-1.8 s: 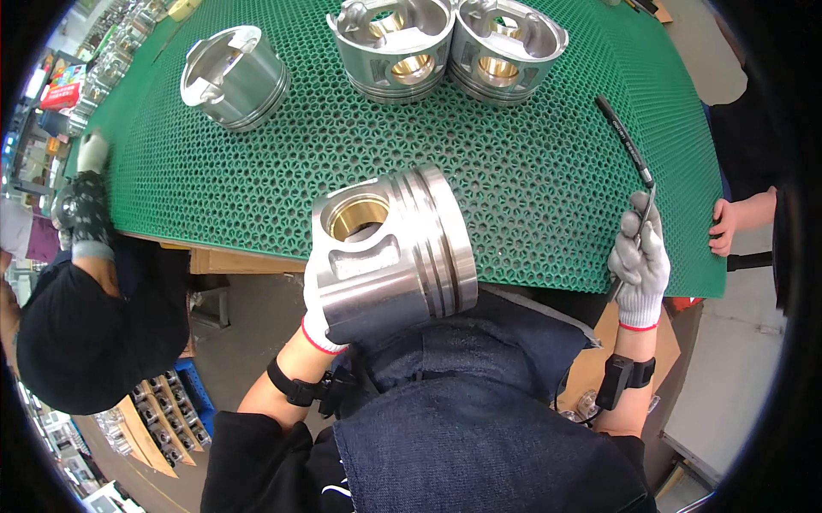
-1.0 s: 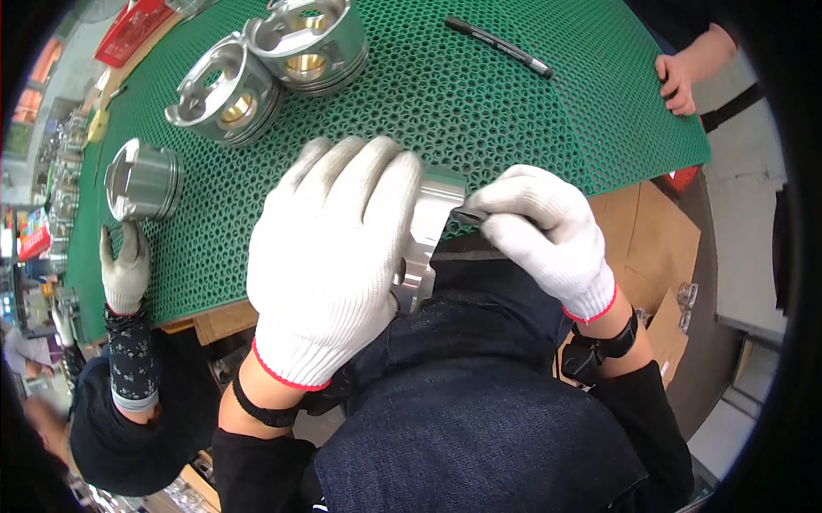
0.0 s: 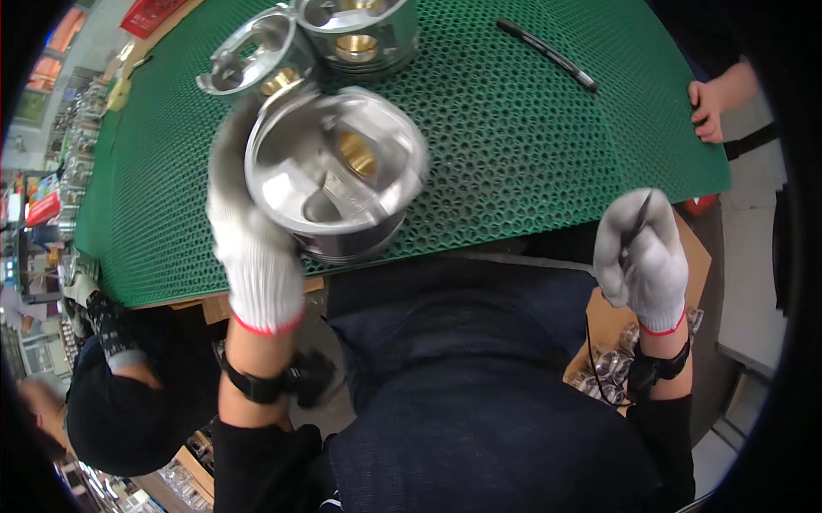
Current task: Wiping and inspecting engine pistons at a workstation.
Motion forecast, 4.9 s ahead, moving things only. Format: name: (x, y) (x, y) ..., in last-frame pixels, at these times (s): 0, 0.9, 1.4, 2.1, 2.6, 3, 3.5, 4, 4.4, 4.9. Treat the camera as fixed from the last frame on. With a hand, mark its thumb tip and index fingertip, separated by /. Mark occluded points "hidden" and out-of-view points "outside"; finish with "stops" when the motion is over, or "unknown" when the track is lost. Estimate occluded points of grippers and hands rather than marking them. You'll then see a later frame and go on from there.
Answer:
aluminium engine piston: (337, 173) (475, 221) (480, 189) (135, 193) stops
aluminium engine piston: (261, 58) (261, 58) (261, 58) (261, 58) (225, 171) (297, 253) (302, 254) (316, 266) (272, 251) (298, 251)
thin metal deburring scraper: (636, 224) (542, 191) (480, 274) (538, 197) (563, 158) hidden hidden hidden hidden (546, 326)
black marker pen: (547, 54) (547, 54) (547, 54) (547, 54) (547, 54) (547, 54) (547, 54) (547, 54) (542, 55) (446, 344)
left hand: (322, 164)/(283, 112) (467, 197)/(500, 136) (457, 165)/(460, 113) (193, 171)/(169, 113) (250, 207)/(224, 185) (315, 282)/(290, 252) (329, 285)/(296, 245) (273, 269)/(293, 237) (319, 337)/(302, 305) (388, 354)/(364, 320)
right hand: (612, 237)/(593, 211) (554, 209)/(536, 228) (508, 267)/(527, 255) (567, 169)/(567, 163) (566, 170)/(564, 161) (566, 155)/(566, 148) (574, 159)/(572, 151) (576, 153)/(570, 140) (577, 98)/(571, 70) (551, 307)/(508, 298)

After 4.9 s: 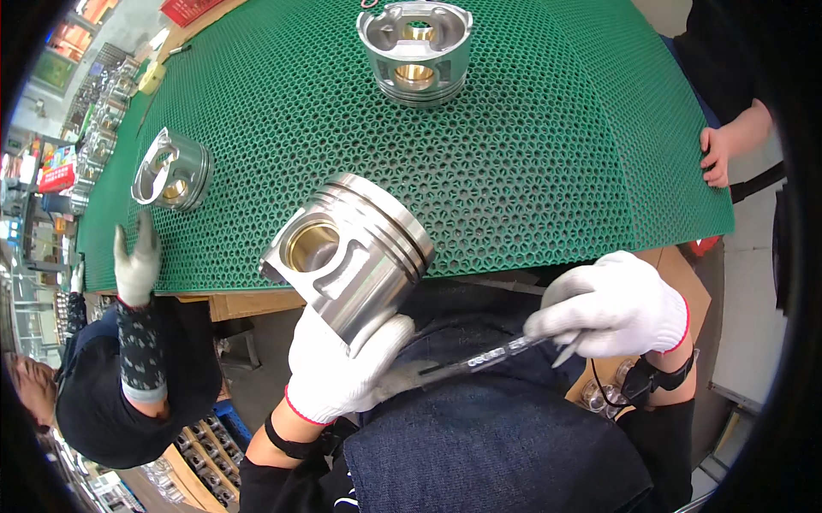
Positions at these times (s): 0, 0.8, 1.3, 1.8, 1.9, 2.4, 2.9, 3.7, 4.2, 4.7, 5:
aluminium engine piston: (348, 256) (360, 252) (349, 210) outside hidden hidden hidden hidden hidden hidden hidden
aluminium engine piston: (416, 51) (416, 51) (416, 51) (416, 51) (416, 51) (416, 51) (416, 51) (353, 230) (383, 267) (408, 197) (521, 255)
thin metal deburring scraper: (568, 349) (592, 346) (648, 186) (627, 212) (624, 205) (649, 222) hidden hidden hidden hidden (540, 246)
black marker pen: (488, 357) (493, 335) (573, 157) (576, 190) (573, 188) (576, 210) (579, 300) (610, 123) (603, 124) (606, 132) (606, 132)
left hand: (418, 364)/(404, 330) (425, 374)/(414, 337) (364, 304)/(353, 275) unknown
right hand: (572, 333)/(540, 321) (553, 332)/(533, 302) (615, 182)/(599, 159) (611, 204)/(597, 197) (611, 197)/(595, 191) (638, 218)/(603, 202) (614, 311)/(613, 287) (618, 182)/(619, 155) (619, 180)/(620, 154) (588, 286)/(581, 287) (563, 256)/(547, 255)

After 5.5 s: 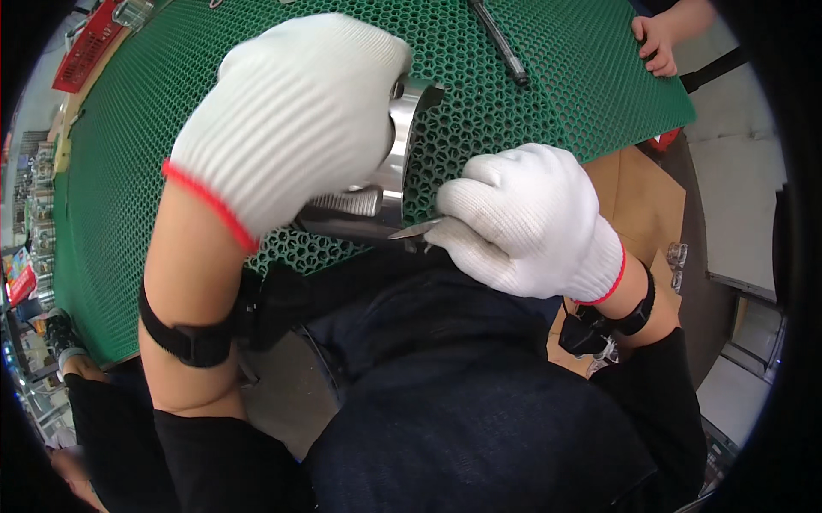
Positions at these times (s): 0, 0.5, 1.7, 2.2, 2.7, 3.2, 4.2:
aluminium engine piston: (379, 167) (246, 176) (406, 184) (348, 146) (89, 249) hidden hidden
thin metal deburring scraper: (416, 230) (473, 262) (441, 162) (454, 113) (374, 18) stops
aluminium engine piston: hidden hidden hidden hidden hidden (575, 335) (551, 339)
aluminium engine piston: hidden hidden hidden hidden hidden (601, 340) (581, 350)
left hand: (356, 101)/(377, 57) (224, 190)/(190, 158) (391, 173)/(394, 94) (329, 101)/(334, 48) (94, 266)/(83, 242) (425, 155)/(406, 151) (299, 180)/(289, 184)
right hand: (432, 230)/(473, 215) (480, 274)/(480, 271) (447, 181)/(443, 194) (451, 127)/(441, 118) (521, 207)/(503, 180) (501, 412)/(500, 412) (561, 338)/(567, 338)

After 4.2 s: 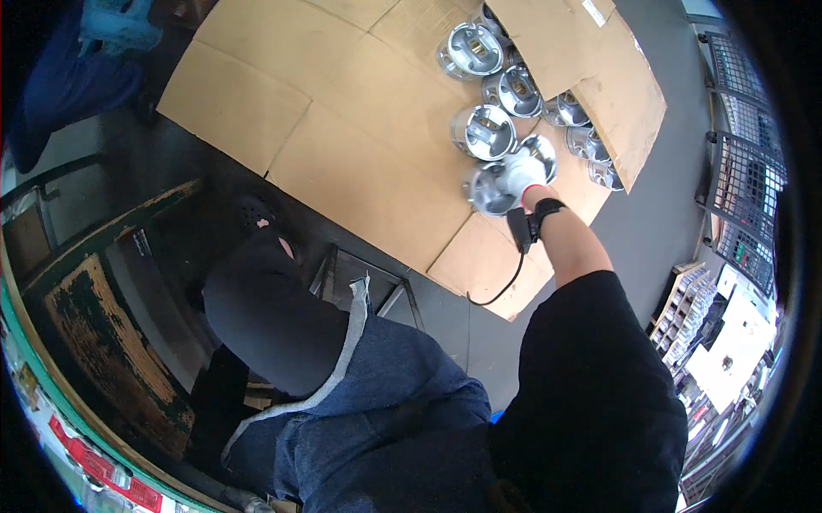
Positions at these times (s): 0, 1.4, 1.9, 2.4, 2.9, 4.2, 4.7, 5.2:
thin metal deburring scraper: (135, 481) (135, 481) (135, 481) (135, 481) hidden (127, 458) (139, 470) (154, 485)
aluminium engine piston: (492, 189) (465, 173) (476, 241) outside (197, 504) (256, 493) outside outside
aluminium engine piston: (484, 132) (491, 143) (473, 188) outside outside outside stops
aluminium engine piston: (536, 159) hidden hidden hidden outside (169, 508) stops
left hand: (219, 443)/(224, 430) outside/(245, 487) (236, 502)/(225, 476) (269, 509)/(258, 474) outside/(307, 496) (276, 502)/(266, 510) outside outside
right hand: (500, 176)/(507, 159) (460, 170)/(478, 140) (496, 249)/(509, 161) outside outside (114, 441)/(111, 441) unknown

